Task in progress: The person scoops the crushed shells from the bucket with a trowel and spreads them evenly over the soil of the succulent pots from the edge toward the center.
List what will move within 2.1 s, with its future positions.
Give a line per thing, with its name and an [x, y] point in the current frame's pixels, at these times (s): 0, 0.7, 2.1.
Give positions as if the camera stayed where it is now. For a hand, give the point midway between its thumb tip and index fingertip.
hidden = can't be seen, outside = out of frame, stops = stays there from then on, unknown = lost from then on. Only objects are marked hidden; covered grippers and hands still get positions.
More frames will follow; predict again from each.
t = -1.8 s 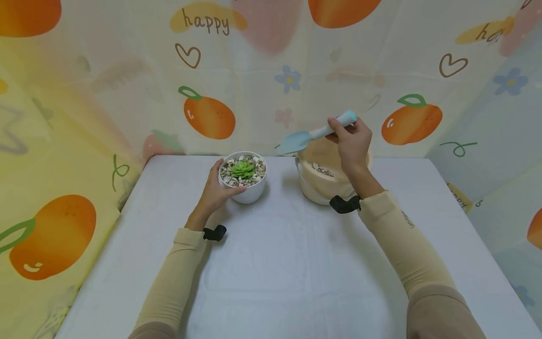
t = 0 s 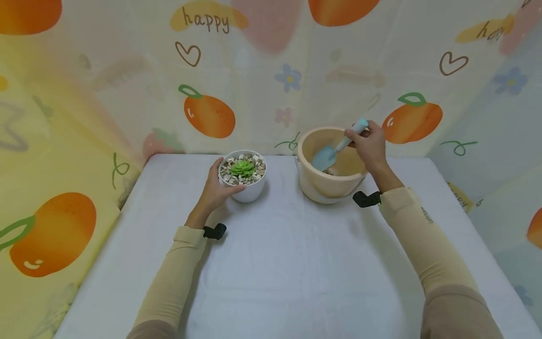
light blue trowel: [339, 147] [333, 154] [340, 161]
right hand: [342, 130] [337, 142] [352, 146]

